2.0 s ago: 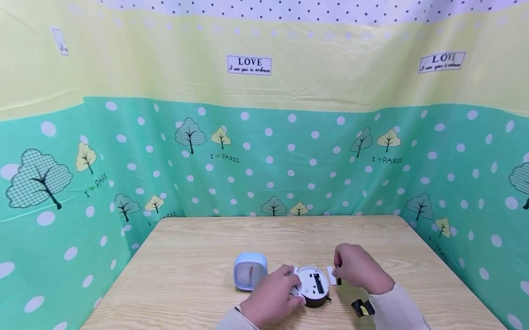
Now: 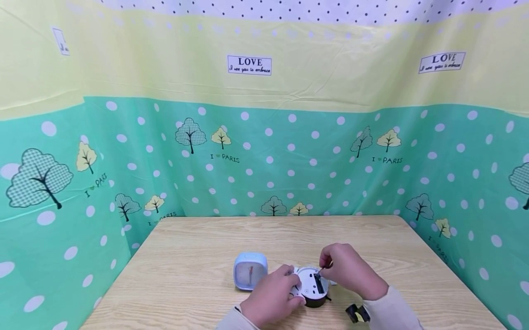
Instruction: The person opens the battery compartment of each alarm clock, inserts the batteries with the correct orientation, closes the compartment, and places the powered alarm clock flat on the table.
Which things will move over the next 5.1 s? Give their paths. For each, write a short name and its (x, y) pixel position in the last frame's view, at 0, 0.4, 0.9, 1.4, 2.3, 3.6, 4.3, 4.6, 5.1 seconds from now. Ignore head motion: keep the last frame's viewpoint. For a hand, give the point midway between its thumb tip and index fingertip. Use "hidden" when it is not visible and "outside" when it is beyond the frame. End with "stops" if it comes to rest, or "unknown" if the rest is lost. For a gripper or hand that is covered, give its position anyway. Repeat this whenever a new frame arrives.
black battery: (324, 267) (322, 270) (317, 278) (317, 280) stops
right hand: (320, 275) (319, 278) (315, 285) (318, 289) (320, 287) stops

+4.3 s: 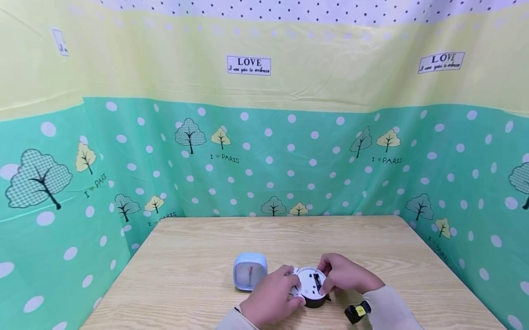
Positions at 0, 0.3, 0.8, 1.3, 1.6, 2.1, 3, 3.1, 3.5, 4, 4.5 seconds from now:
right hand: (319, 286) (318, 286) (318, 285) (318, 286) (318, 286) (318, 285) (317, 284) (317, 283) (317, 285) (318, 283) (323, 270)

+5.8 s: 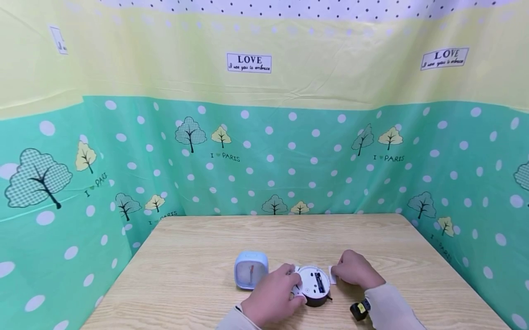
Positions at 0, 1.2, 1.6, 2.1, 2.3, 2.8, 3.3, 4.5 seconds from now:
white battery cover: (333, 274) (334, 270) (333, 270) (330, 272) (328, 273) (325, 277) (323, 280) (321, 281)
right hand: (337, 277) (340, 272) (339, 271) (336, 272) (334, 273) (330, 277) (328, 279) (326, 281)

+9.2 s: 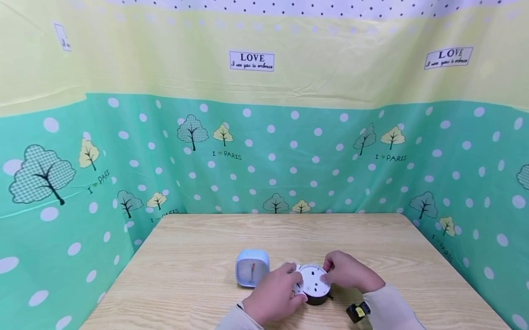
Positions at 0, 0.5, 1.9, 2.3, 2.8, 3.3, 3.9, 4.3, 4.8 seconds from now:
black twin-bell alarm clock with white back: (313, 284) (313, 284) (313, 284) (313, 285) (314, 285) (315, 280) (313, 275) (309, 274) (307, 272)
white battery cover: (323, 280) (323, 280) (323, 280) (324, 281) (325, 281) (326, 276) (322, 270) hidden hidden
left hand: (301, 296) (301, 296) (301, 293) (288, 287) (289, 288) (294, 284) (299, 281) (300, 274) (300, 261)
right hand: (322, 279) (322, 279) (322, 279) (322, 280) (324, 278) (325, 273) (326, 268) stops

